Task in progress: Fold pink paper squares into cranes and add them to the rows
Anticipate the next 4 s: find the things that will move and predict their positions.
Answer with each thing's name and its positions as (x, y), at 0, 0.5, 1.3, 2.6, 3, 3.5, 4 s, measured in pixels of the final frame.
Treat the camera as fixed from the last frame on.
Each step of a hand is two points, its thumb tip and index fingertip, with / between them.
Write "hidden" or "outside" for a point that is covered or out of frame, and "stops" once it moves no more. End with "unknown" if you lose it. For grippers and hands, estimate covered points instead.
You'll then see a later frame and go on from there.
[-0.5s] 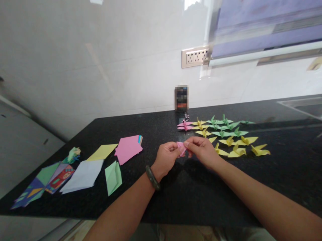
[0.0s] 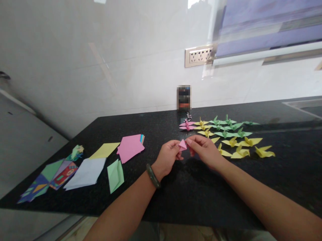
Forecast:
partly folded pink origami paper: (183, 145) (184, 147) (184, 149) (186, 150) stops
right hand: (186, 141)/(186, 144) (185, 142)/(188, 148) (185, 147)/(185, 146) (191, 145)/(186, 147) (189, 147)/(184, 150) (184, 146)/(184, 148) (184, 148)/(186, 150)

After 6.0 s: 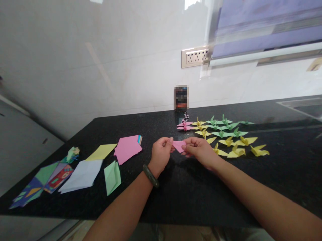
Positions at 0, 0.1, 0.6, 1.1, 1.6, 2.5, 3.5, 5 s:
partly folded pink origami paper: (179, 146) (180, 144) (178, 149) (180, 141) (179, 141) (181, 145) (185, 146) (184, 151)
left hand: (174, 138)/(175, 143) (176, 139)/(178, 143) (177, 140)/(180, 147) (180, 143)/(182, 141) (176, 140)/(179, 139) (175, 139)/(182, 144) (179, 140)/(185, 146) (186, 148)/(185, 150)
right hand: (181, 146)/(182, 144) (181, 146)/(183, 144) (180, 148)/(181, 148) (184, 143)/(186, 149) (185, 138)/(186, 146) (185, 144)/(183, 145) (185, 145)/(184, 145) (183, 142)/(181, 145)

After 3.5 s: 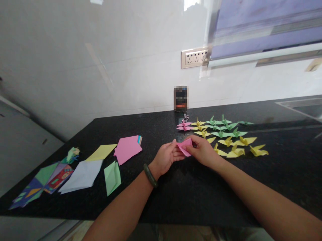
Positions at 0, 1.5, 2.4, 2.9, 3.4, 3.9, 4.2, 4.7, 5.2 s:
partly folded pink origami paper: (185, 147) (184, 152) (183, 149) (179, 149) (181, 151) (188, 155) (178, 140) (181, 147) (183, 149)
left hand: (178, 140)/(185, 146) (186, 148)/(185, 150) (180, 147)/(181, 152) (180, 144)/(180, 149) (181, 144)/(182, 147) (184, 150)/(179, 151) (174, 142)/(171, 145) (187, 150)/(185, 143) (187, 153)/(186, 147)
right hand: (185, 146)/(183, 145) (183, 142)/(181, 145) (183, 149)/(180, 141) (179, 146)/(181, 148) (179, 147)/(185, 151) (182, 146)/(185, 147) (184, 142)/(185, 137) (182, 145)/(180, 146) (187, 143)/(183, 143)

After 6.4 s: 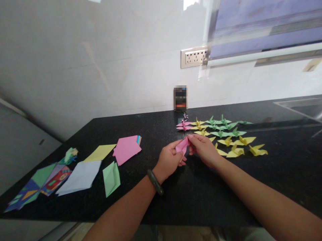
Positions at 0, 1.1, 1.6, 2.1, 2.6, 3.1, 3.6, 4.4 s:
partly folded pink origami paper: (182, 147) (182, 149) (182, 151) (182, 151) (181, 153) (181, 155) (180, 152) (181, 155)
left hand: (183, 153)/(182, 140) (187, 153)/(187, 138) (186, 154)/(187, 141) (186, 150)/(187, 151) (181, 143)/(184, 151) (183, 145)/(186, 151) (180, 142)/(183, 151) (183, 143)/(186, 151)
right hand: (187, 137)/(186, 144) (182, 144)/(185, 145) (182, 142)/(184, 143) (183, 143)/(185, 145) (181, 144)/(181, 143) (181, 147)/(182, 145) (183, 143)/(179, 143) (181, 145)/(180, 146)

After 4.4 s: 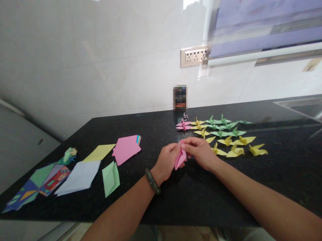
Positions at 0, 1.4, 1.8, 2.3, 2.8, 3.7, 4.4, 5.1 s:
partly folded pink origami paper: (181, 155) (183, 155) (180, 152) (179, 155) (180, 159) (181, 151) (182, 146) (181, 145)
left hand: (183, 143)/(186, 151) (184, 146)/(184, 150) (179, 142)/(181, 145) (180, 144)/(181, 146) (182, 148)/(182, 153) (185, 152)/(183, 144) (189, 156)/(188, 150) (186, 148)/(185, 156)
right hand: (181, 145)/(180, 146) (181, 143)/(178, 144) (178, 146)/(182, 150) (177, 152)/(182, 154) (181, 149)/(180, 148) (185, 140)/(186, 144) (183, 143)/(186, 146) (181, 143)/(184, 148)

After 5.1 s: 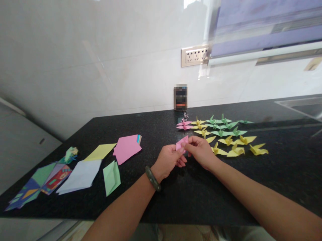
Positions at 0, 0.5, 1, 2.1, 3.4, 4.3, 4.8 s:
left hand: (187, 148)/(185, 155) (188, 150)/(186, 157) (186, 149)/(185, 155) (183, 144)/(186, 147) (177, 141)/(178, 144) stops
right hand: (181, 143)/(185, 147) (184, 140)/(186, 148) (185, 139)/(185, 144) (183, 140)/(183, 145) (184, 143)/(182, 142) (181, 153)/(179, 149) (183, 150)/(179, 149)

